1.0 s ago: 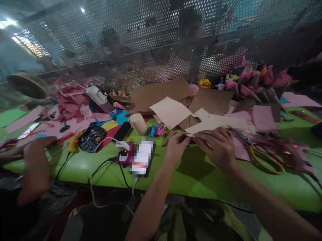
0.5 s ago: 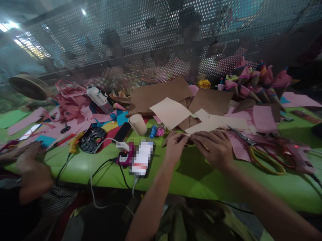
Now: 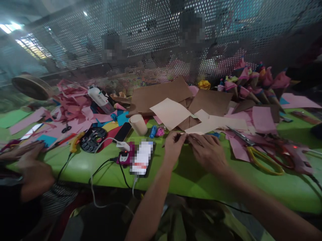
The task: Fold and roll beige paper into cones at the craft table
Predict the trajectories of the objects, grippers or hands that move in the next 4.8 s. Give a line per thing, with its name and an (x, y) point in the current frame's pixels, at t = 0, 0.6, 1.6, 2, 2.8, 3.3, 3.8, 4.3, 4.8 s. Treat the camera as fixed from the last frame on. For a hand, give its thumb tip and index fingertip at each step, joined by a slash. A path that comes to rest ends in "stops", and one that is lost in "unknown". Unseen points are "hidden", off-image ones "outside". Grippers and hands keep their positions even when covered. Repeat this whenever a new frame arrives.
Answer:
beige paper sheet: (190, 138) (200, 144) (199, 145) (200, 147) (203, 150) (202, 150) (203, 149) (200, 147) (201, 142)
left hand: (186, 134)/(185, 137) (193, 137)/(193, 138) (193, 138)/(191, 139) (191, 138)/(192, 139) (192, 140)/(193, 138) (192, 140)/(193, 138) (196, 141)/(198, 138) (196, 139)/(194, 139) (184, 134)/(186, 134)
right hand: (193, 143)/(186, 137) (197, 135)/(198, 138) (197, 136)/(195, 136) (195, 137)/(195, 138) (195, 137)/(196, 140) (195, 138)/(196, 140) (194, 137)/(198, 141) (195, 138)/(196, 141) (201, 134)/(201, 130)

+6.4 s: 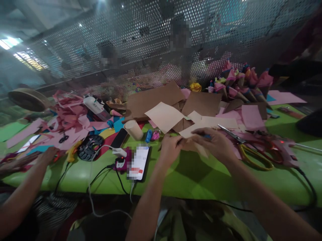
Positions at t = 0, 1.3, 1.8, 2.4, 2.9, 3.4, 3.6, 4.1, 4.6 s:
beige paper sheet: (194, 145) (207, 125) (210, 125) (207, 126) (204, 124) (205, 123) (200, 128) (200, 136) (199, 138)
left hand: (185, 139)/(185, 145) (191, 126)/(194, 133) (191, 126)/(194, 131) (193, 126)/(190, 137) (187, 125)/(190, 131) (190, 127)/(190, 134) (188, 128)/(189, 133) (194, 133)/(195, 137) (189, 131)/(188, 138)
right hand: (193, 136)/(193, 135) (198, 132)/(198, 124) (200, 131)/(202, 122) (198, 132)/(200, 124) (194, 133)/(195, 128) (200, 128)/(200, 126) (210, 123)/(219, 110) (201, 130)/(202, 132) (201, 130)/(202, 132)

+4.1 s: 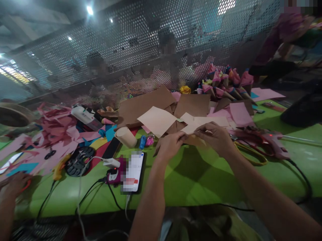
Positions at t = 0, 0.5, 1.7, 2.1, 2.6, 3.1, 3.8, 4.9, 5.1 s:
beige paper sheet: (194, 139) (193, 140) (195, 142) (194, 144) (189, 134) (191, 136) (198, 139) (188, 134) (185, 135)
left hand: (187, 135)/(189, 140) (182, 134)/(182, 141) (186, 138)/(187, 136) (186, 138)/(190, 139) (177, 128)/(178, 134) (180, 131)/(183, 133) (186, 133)/(188, 136) (177, 130)/(181, 126) (175, 130)/(179, 125)
right hand: (194, 132)/(195, 134) (194, 132)/(195, 134) (192, 133)/(193, 137) (191, 135)/(191, 136) (202, 135)/(193, 124) (198, 136)/(188, 130) (196, 136)/(191, 131) (193, 140)/(185, 130) (188, 149)/(182, 129)

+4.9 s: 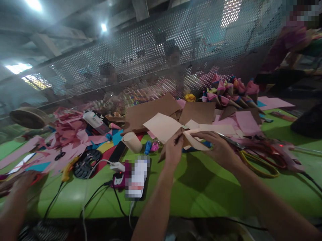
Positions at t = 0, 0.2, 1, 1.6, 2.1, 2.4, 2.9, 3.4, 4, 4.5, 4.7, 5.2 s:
beige paper sheet: (194, 141) (191, 142) (196, 139) (198, 144) (192, 139) (191, 141) (192, 141) (196, 147) (201, 150) (196, 145) (195, 143) (192, 143)
left hand: (183, 136)/(187, 133) (181, 136)/(185, 131) (191, 142)/(197, 136) (194, 141)/(196, 139) unknown
right hand: (199, 147)/(190, 136) (194, 155)/(188, 136) (198, 141)/(195, 141) (198, 140)/(196, 142) (208, 132)/(205, 131) (202, 138)/(203, 134) (207, 136)/(203, 135) (196, 142)/(197, 143) (195, 142)/(201, 146) (199, 143)/(201, 143) (199, 142)/(201, 142) (202, 138)/(202, 135)

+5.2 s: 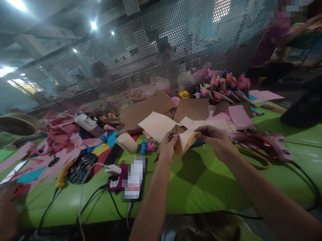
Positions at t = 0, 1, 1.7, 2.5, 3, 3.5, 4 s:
left hand: (180, 133)/(176, 135) (184, 134)/(182, 141) (189, 136)/(181, 143) (187, 137)/(184, 136) (187, 137)/(181, 135) (190, 138)/(182, 134) (183, 135)/(181, 137)
right hand: (195, 136)/(196, 132) (201, 136)/(202, 135) (201, 135)/(199, 132) (196, 134)/(198, 134) (195, 135)/(199, 134) (192, 136)/(194, 135) (191, 137)/(194, 139)

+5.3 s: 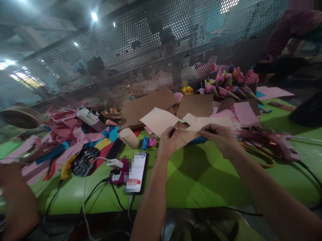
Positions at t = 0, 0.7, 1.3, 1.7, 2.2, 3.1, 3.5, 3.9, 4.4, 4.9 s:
beige paper sheet: (185, 137) (187, 141) (191, 136) (191, 135) (189, 132) (192, 136) (194, 138) stops
left hand: (182, 130)/(181, 131) (183, 131)/(185, 135) (187, 134)/(186, 135) (187, 134)/(184, 134) (192, 133)/(189, 133) (191, 135)/(188, 141) (191, 137)/(191, 141) (190, 138)/(192, 143) (191, 141)/(194, 144) (195, 137)/(191, 144)

